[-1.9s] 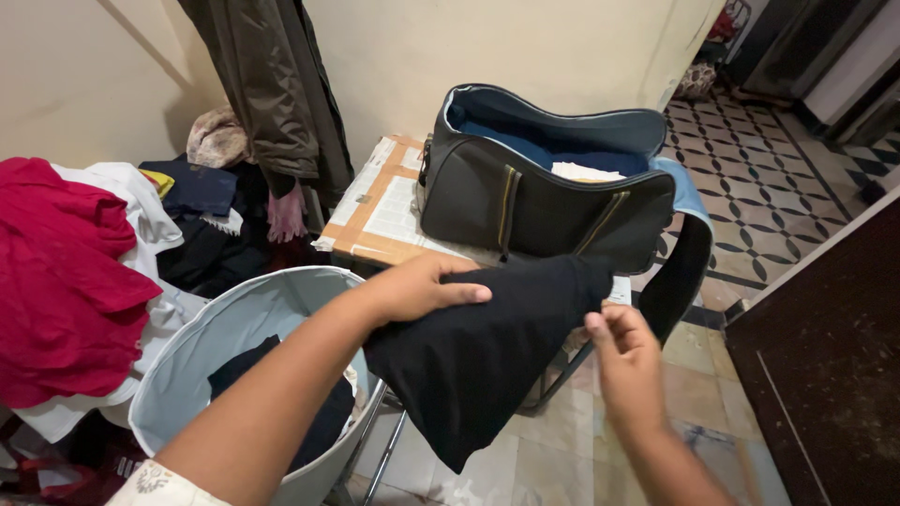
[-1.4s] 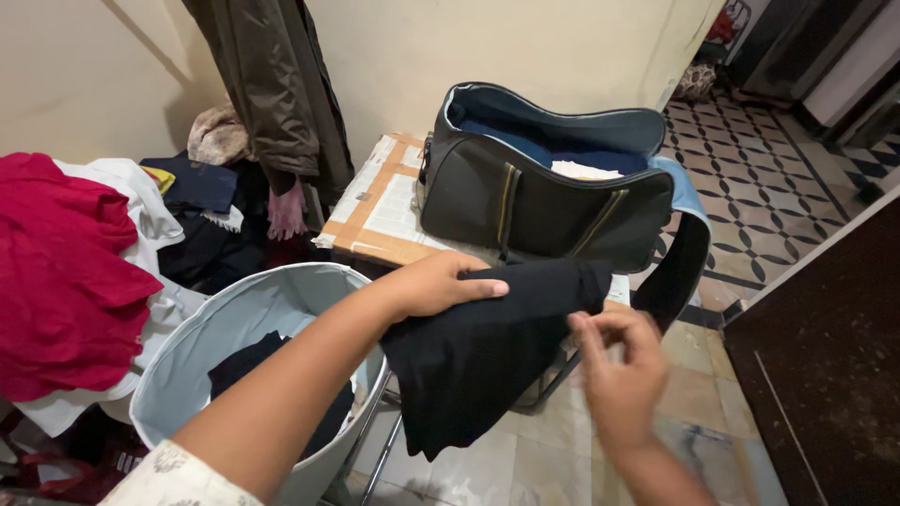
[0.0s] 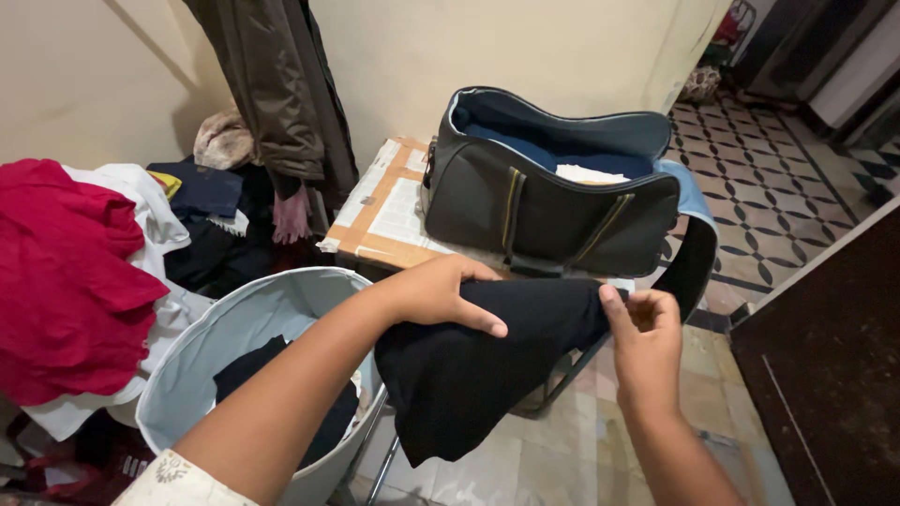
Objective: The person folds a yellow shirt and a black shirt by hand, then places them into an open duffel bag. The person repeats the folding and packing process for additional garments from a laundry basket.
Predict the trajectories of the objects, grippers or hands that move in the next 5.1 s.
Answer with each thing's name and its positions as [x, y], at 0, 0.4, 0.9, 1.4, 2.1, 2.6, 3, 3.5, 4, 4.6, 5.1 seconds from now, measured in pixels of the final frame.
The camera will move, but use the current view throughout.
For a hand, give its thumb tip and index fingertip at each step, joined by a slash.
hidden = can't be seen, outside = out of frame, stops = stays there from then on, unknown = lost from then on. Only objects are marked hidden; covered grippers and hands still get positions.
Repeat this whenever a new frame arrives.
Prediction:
black shirt: [478, 351] [482, 349] [470, 375] [493, 359] [504, 376] [484, 368] [524, 321] [553, 322] [537, 304] [510, 325] [504, 323]
left hand: [497, 335]/[498, 301] [501, 313]/[495, 299] [509, 354]/[513, 302] [447, 339]/[482, 293] [454, 344]/[460, 319] [520, 317]/[501, 320] [527, 267]/[529, 293] [558, 300]/[545, 298] [551, 281]/[543, 280] [531, 275]/[524, 277] [522, 278]/[516, 282]
right hand: [612, 292]/[623, 305] [618, 292]/[624, 320] [527, 358]/[517, 288] [558, 352]/[522, 292] [587, 338]/[548, 325] [551, 290]/[546, 265] [451, 479]/[452, 464] [450, 345]/[462, 341] [438, 375]/[443, 365] [573, 314]/[582, 319] [561, 335]/[563, 323]

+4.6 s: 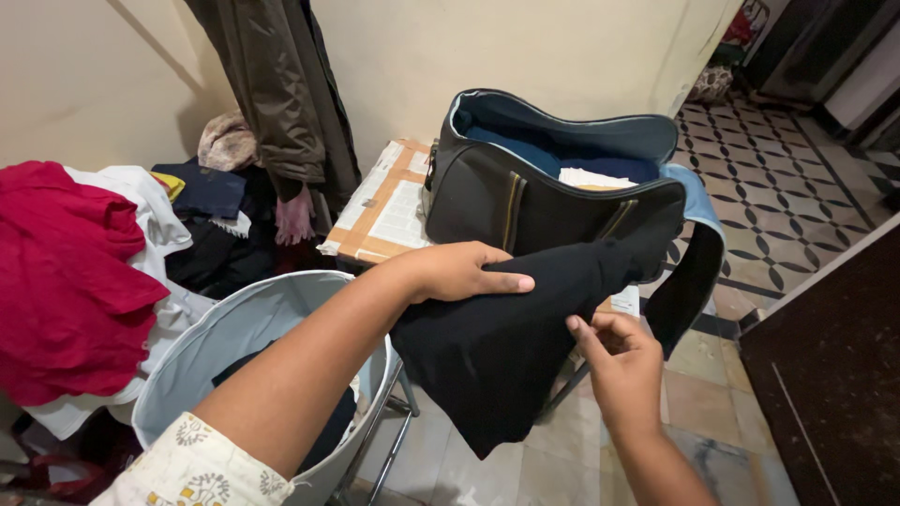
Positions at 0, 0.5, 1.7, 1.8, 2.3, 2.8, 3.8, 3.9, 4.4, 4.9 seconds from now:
black shirt: [509, 335] [503, 332] [502, 422] [501, 423] [513, 376] [513, 360] [492, 393] [491, 395] [489, 385] [503, 384]
left hand: [529, 286]/[523, 287] [520, 288]/[515, 291] [473, 424]/[491, 365] [467, 424]/[481, 377] [440, 361]/[457, 318] [449, 371]/[449, 356] [455, 406]/[449, 376] [452, 408]/[447, 379] [423, 363]/[424, 374] [463, 360]/[443, 310]
right hand: [574, 324]/[583, 329] [562, 344]/[564, 332] [521, 415]/[506, 376] [538, 421]/[516, 380] [580, 368]/[563, 326] [576, 347]/[560, 317] [515, 375]/[490, 335] [512, 372]/[490, 329] [510, 367]/[492, 324] [498, 365]/[481, 316]

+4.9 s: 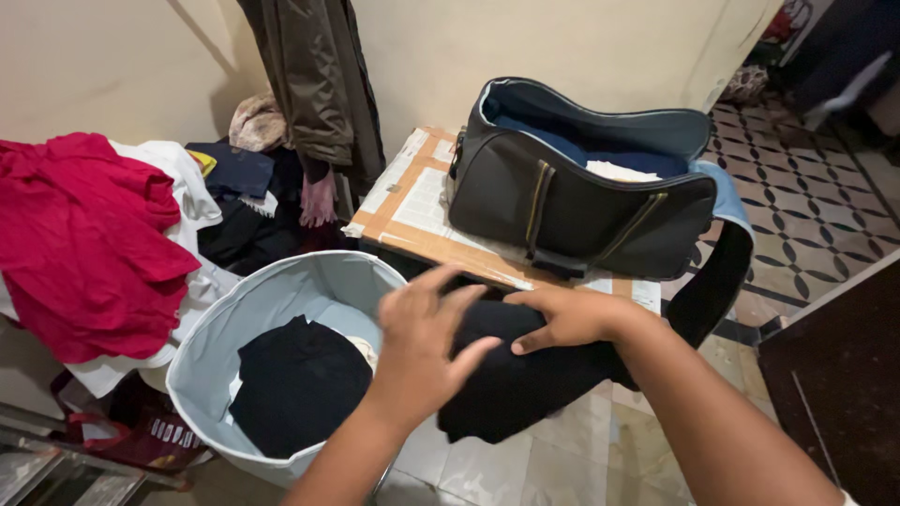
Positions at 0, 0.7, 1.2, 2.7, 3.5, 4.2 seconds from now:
black shirt: [520, 372] [496, 394] [467, 374] [493, 347] [453, 386] [496, 393]
left hand: [486, 346]/[469, 295] [487, 380]/[478, 340] [513, 350]/[492, 341] [513, 306]/[504, 317] [512, 297]/[498, 336] [449, 398]/[467, 360]
right hand: [517, 354]/[500, 305] [552, 403]/[513, 344] [529, 330]/[532, 289] [506, 374]/[507, 352] [499, 404]/[495, 334] [536, 390]/[513, 345]

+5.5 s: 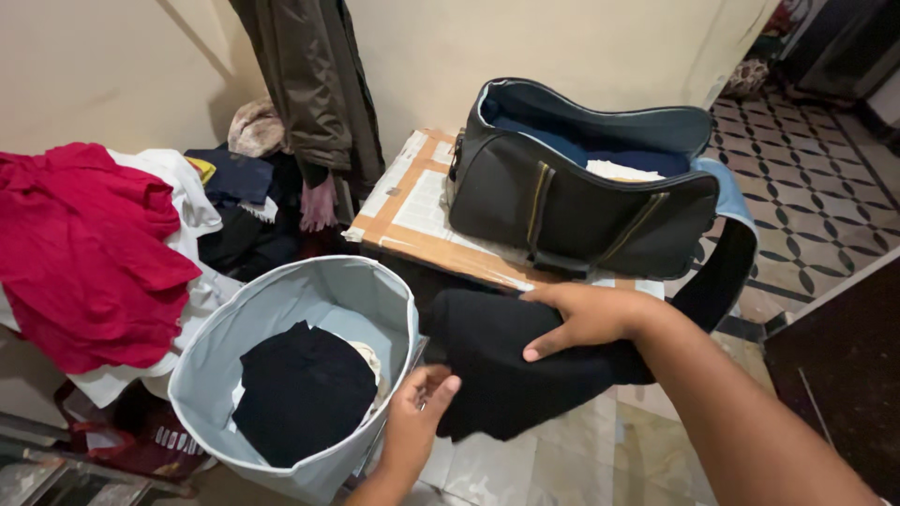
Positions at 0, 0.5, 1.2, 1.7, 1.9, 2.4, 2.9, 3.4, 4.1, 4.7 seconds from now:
black shirt: [513, 365] [514, 369] [517, 365] [515, 379] [516, 374] [516, 382] [512, 387] [516, 383] [535, 409] [490, 382]
left hand: [453, 387]/[449, 380] [487, 406]/[473, 381] [478, 404]/[485, 369] [474, 430]/[459, 405] [423, 415]/[443, 401] [446, 393]/[439, 374] [444, 417]/[461, 389] [433, 374]/[429, 366] [527, 416]/[522, 325] [480, 383]/[491, 344]
right hand: [530, 359]/[518, 307] [533, 358]/[520, 312] [527, 369]/[510, 339] [536, 369]/[514, 344] [533, 371]/[517, 346] [528, 378]/[507, 353] [527, 378]/[509, 352] [528, 379]/[518, 343] [521, 391]/[501, 375] [531, 382]/[509, 337]

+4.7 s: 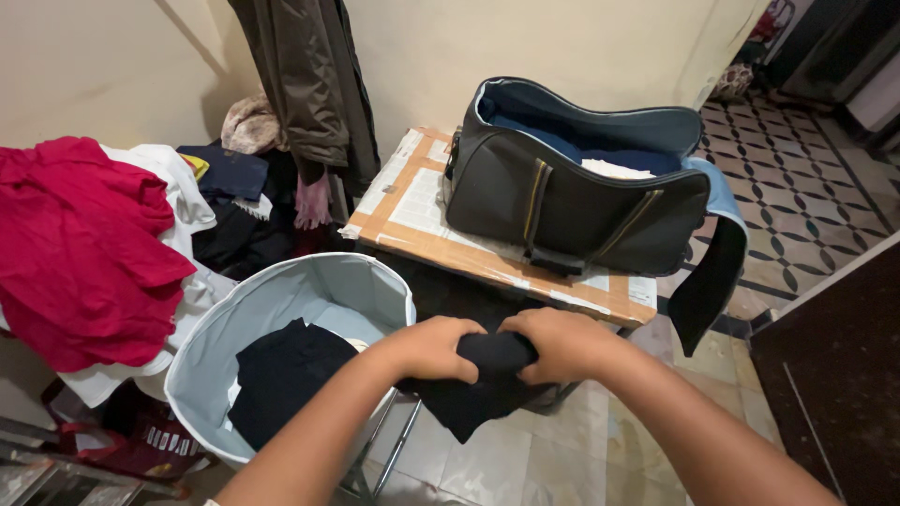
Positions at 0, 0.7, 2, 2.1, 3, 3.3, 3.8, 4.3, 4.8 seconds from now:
black shirt: [485, 379] [476, 394] [487, 361] [483, 369] [497, 390] [506, 391] [503, 347] [478, 351] [487, 370]
left hand: [475, 380]/[487, 342] [505, 386]/[475, 367] [497, 309]/[495, 350] [500, 312]/[490, 351] [448, 392]/[464, 364] [459, 405]/[477, 361] [505, 332]/[454, 305] [485, 330]/[457, 325] [454, 317]/[422, 307]
right hand: [525, 379]/[504, 335] [519, 389]/[499, 335] [567, 362]/[612, 318] [541, 374]/[573, 313] [524, 399]/[491, 353] [539, 395]/[519, 370] [503, 351]/[510, 324] [477, 382]/[495, 342] [509, 369]/[498, 353]

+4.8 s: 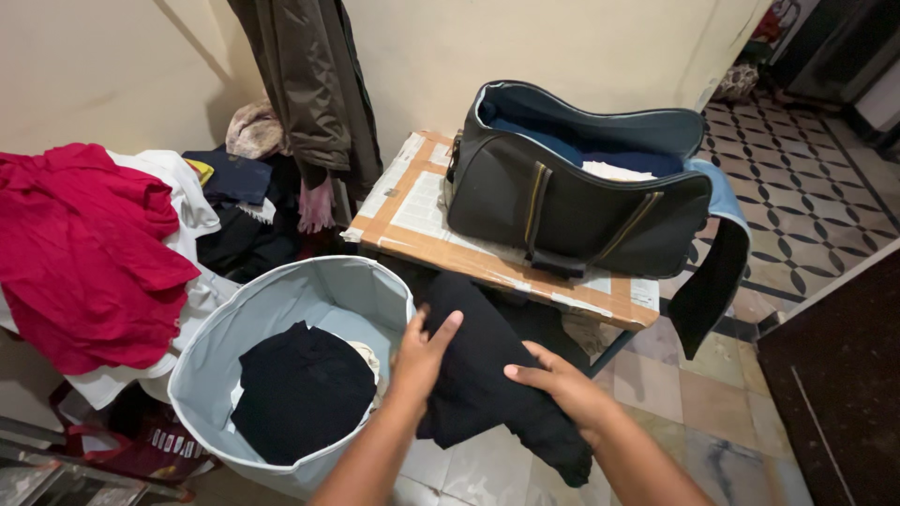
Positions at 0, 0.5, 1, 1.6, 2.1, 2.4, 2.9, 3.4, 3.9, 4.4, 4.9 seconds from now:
black shirt: [489, 372] [490, 387] [485, 385] [481, 380] [524, 308] [580, 293] [646, 216] [655, 107] [615, 136] [597, 176] [613, 177]
left hand: [457, 319]/[425, 310] [462, 376]/[462, 365] [472, 338]/[437, 329] [468, 337]/[476, 332] [517, 294]/[509, 280] [577, 256]/[570, 257] [610, 162]/[631, 174] [582, 107]/[582, 120] [586, 80]/[610, 128] [586, 181]/[575, 168] [601, 195]/[601, 167]
right hand: [511, 371]/[501, 355] [526, 373]/[506, 359] [489, 379]/[481, 368] [502, 366]/[480, 387] [530, 356]/[549, 294] [588, 302]/[572, 276] [678, 251]/[624, 245] [685, 144]/[675, 87] [644, 165]/[641, 109] [627, 195]/[615, 151] [630, 196]/[626, 166]

